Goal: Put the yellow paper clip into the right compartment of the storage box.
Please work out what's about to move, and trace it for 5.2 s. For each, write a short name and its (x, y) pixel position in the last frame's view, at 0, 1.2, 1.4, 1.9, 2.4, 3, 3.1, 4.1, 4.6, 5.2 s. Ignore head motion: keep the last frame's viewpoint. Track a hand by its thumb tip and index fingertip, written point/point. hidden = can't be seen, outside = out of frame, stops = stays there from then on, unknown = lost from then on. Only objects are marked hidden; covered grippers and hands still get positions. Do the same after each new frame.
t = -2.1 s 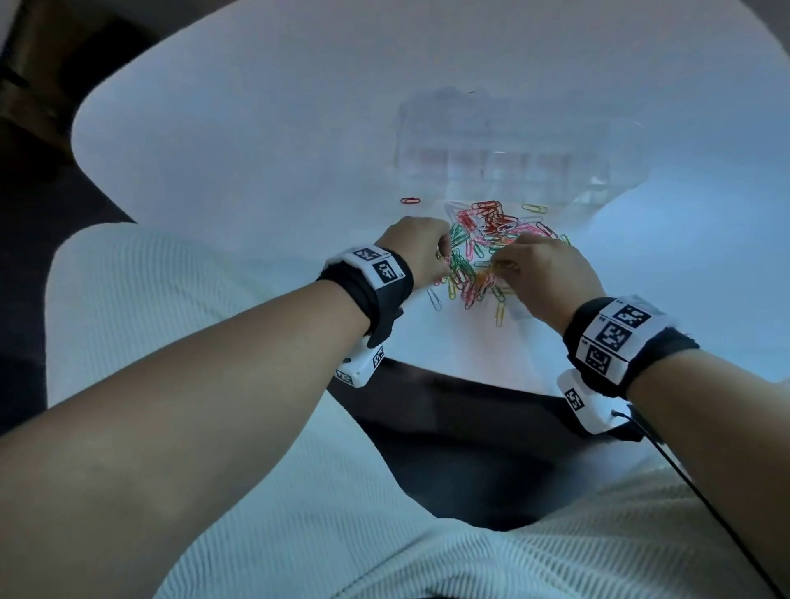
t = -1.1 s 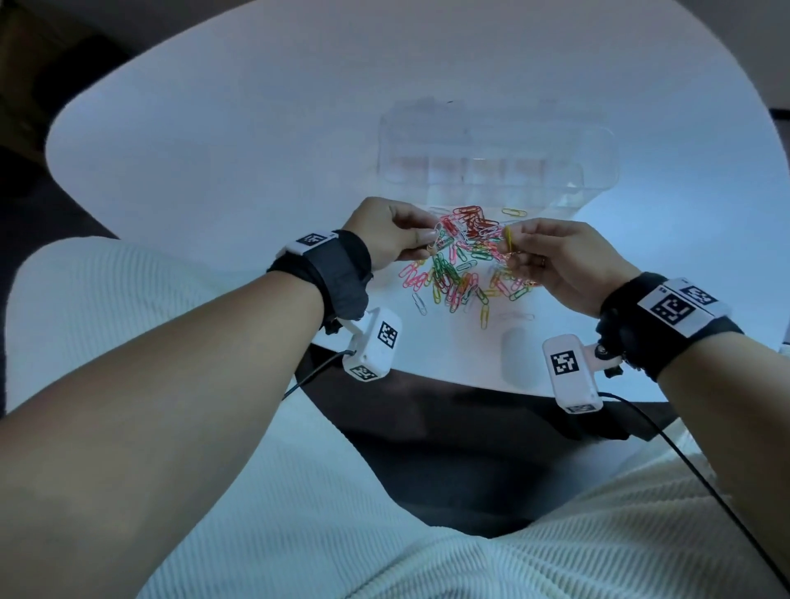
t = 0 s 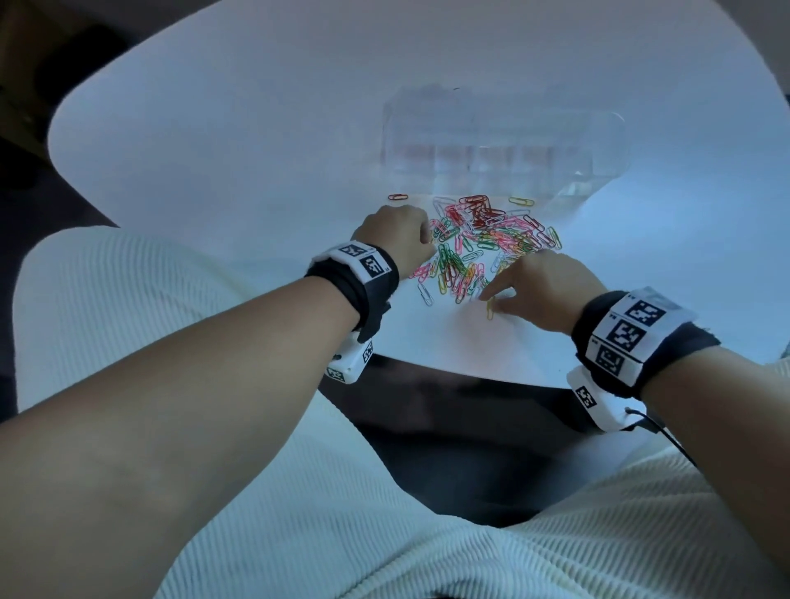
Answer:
yellow paper clip: (490, 309) hidden hidden (625, 170) (608, 171) (590, 172) stops
left hand: (430, 242)/(424, 243) (444, 200)/(428, 226) (435, 206)/(437, 223) (497, 157)/(512, 169) (570, 139)/(599, 122) (578, 107)/(629, 82) (569, 108)/(612, 94) (444, 266)/(453, 262) (438, 267)/(448, 266) (455, 270)/(457, 268)
right hand: (490, 301)/(478, 293) (478, 301)/(499, 306) (524, 258)/(538, 265) (632, 140)/(630, 138) (688, 67)/(654, 94) (674, 120)/(653, 130) (650, 147)/(633, 150) (551, 276)/(544, 263) (551, 280)/(543, 268) (547, 281)/(537, 256)

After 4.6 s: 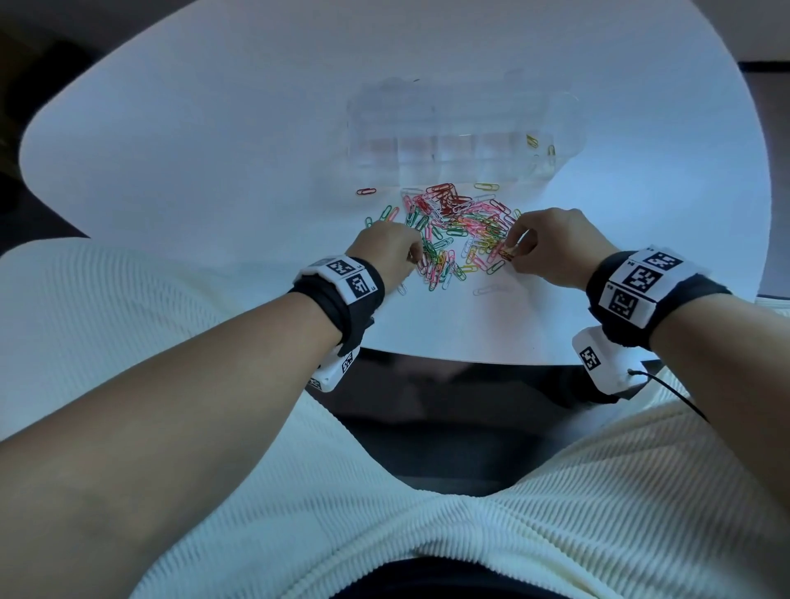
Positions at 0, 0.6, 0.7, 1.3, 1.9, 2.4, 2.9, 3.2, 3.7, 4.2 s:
left hand: (409, 258)/(419, 255) (425, 259)/(428, 257) (424, 259)/(426, 258) (408, 238)/(428, 235) (392, 258)/(419, 271) (398, 254)/(416, 266) (428, 257)/(425, 254) (427, 241)/(416, 252) (411, 208)/(432, 207) (443, 151)/(475, 155)
right hand: (520, 261)/(511, 251) (515, 263)/(504, 239) (522, 257)/(506, 236) (527, 230)/(520, 237) (506, 259)/(507, 258) (531, 214)/(558, 208) (535, 213)/(544, 200) (525, 234)/(531, 240) (554, 206)/(537, 201) (531, 138)/(518, 113)

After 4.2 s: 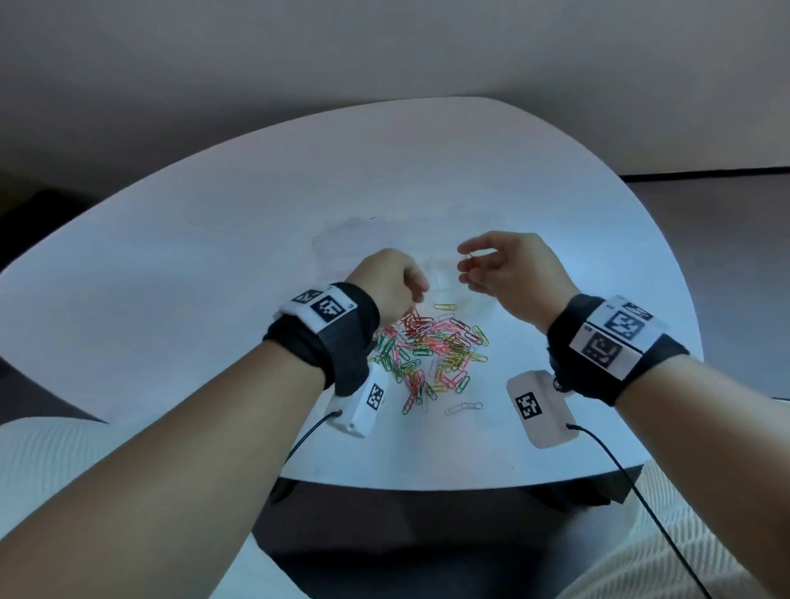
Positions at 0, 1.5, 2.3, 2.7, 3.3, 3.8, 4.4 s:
left hand: (398, 289)/(426, 293) (377, 351)/(379, 348) (373, 411)/(379, 411) (375, 430)/(384, 423) (391, 409)/(404, 407) (411, 382)/(430, 379) (438, 400)/(425, 390)
right hand: (474, 274)/(459, 255) (484, 364)/(468, 366) (471, 404)/(459, 395) (477, 399)/(460, 409) (452, 435)/(452, 431) (450, 432)/(476, 440) (448, 357)/(459, 357)

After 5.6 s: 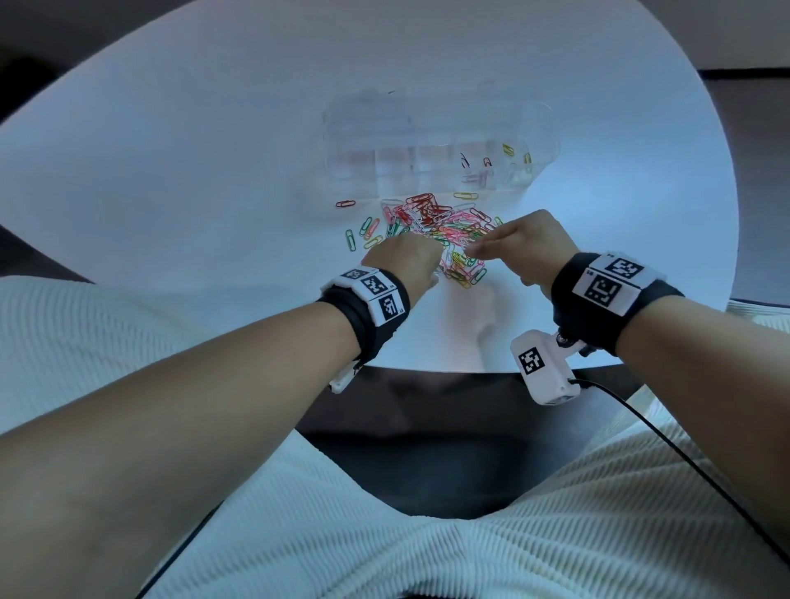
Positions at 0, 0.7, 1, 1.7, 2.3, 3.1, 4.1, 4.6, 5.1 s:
left hand: (432, 269)/(426, 268) (420, 269)/(422, 274) (429, 266)/(430, 268) (426, 252)/(441, 235) (375, 189)/(368, 204) (383, 253)/(423, 240) (447, 101)/(444, 108) (441, 128)/(460, 130) (385, 226)/(387, 227)
right hand: (468, 246)/(474, 248) (487, 245)/(506, 245) (490, 244)/(508, 248) (471, 226)/(489, 246) (449, 255)/(460, 249) (493, 221)/(507, 221) (495, 89)/(480, 114) (501, 183)/(484, 176) (497, 242)/(493, 235)

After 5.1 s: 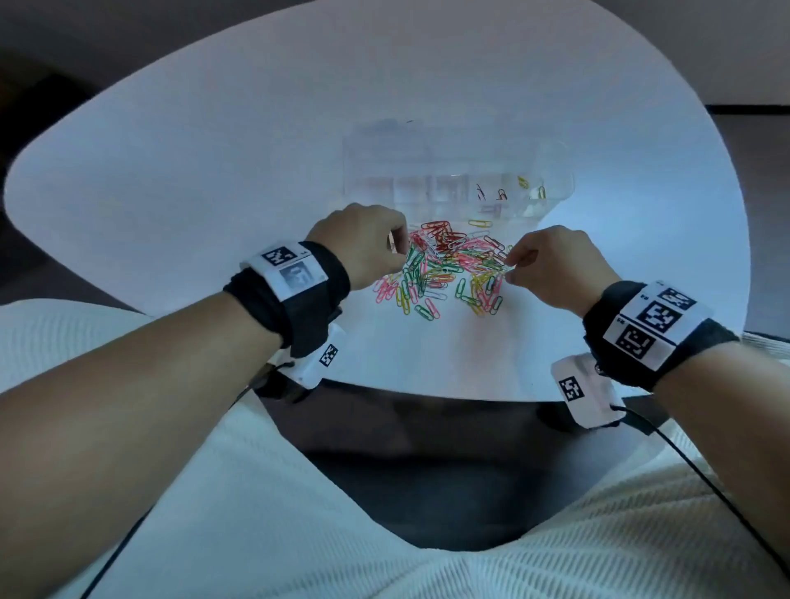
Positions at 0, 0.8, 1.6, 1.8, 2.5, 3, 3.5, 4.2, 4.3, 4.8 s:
bunch of yellow paper clips: hidden hidden (480, 254) (486, 261) hidden hidden (497, 243) (494, 251) (498, 243) (589, 164)
left hand: (402, 253)/(404, 254) (404, 265)/(405, 255) (392, 235)/(400, 238) (390, 262)/(393, 251) (392, 237)/(401, 238) (398, 233)/(375, 250) (394, 264)/(388, 265) (419, 227)/(417, 234) (428, 222)/(430, 225) (529, 161)/(535, 160)
right hand: (511, 271)/(506, 264) (503, 276)/(508, 271) (479, 262)/(468, 259) (485, 247)/(464, 257) (431, 270)/(435, 271) (470, 245)/(471, 249) (483, 229)/(474, 235) (495, 244)/(467, 242) (505, 236)/(475, 233) (601, 176)/(576, 161)

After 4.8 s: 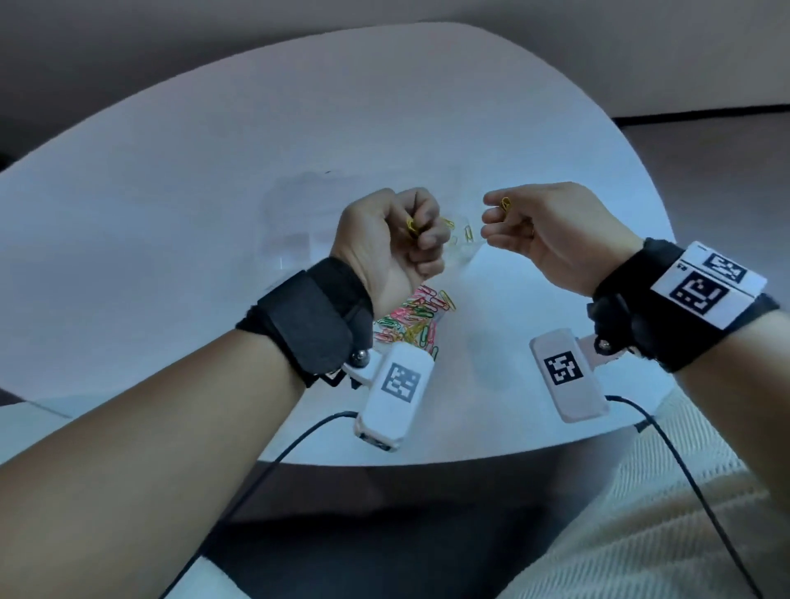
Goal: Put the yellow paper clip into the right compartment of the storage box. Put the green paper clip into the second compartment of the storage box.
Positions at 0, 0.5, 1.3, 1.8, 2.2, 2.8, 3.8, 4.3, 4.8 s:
bunch of yellow paper clips: (505, 204) (444, 227) stops
bunch of yellow paper clips: hidden hidden hidden hidden hidden hidden (414, 318) (413, 309) (412, 293)
left hand: (414, 229)/(420, 228) (442, 186)/(445, 200) (422, 239)/(439, 237) (396, 345)/(395, 331) (401, 334)/(395, 322) (392, 327)/(389, 327) (402, 327)/(399, 326) (378, 297)/(376, 312) (366, 291)/(376, 290)
right hand: (509, 223)/(484, 207) (469, 225)/(456, 208) (461, 285)/(450, 286) (446, 300)/(435, 294) (446, 307)/(439, 290) (461, 311)/(443, 314) (423, 313)/(422, 313) (420, 305)/(418, 299) (423, 288)/(413, 292)

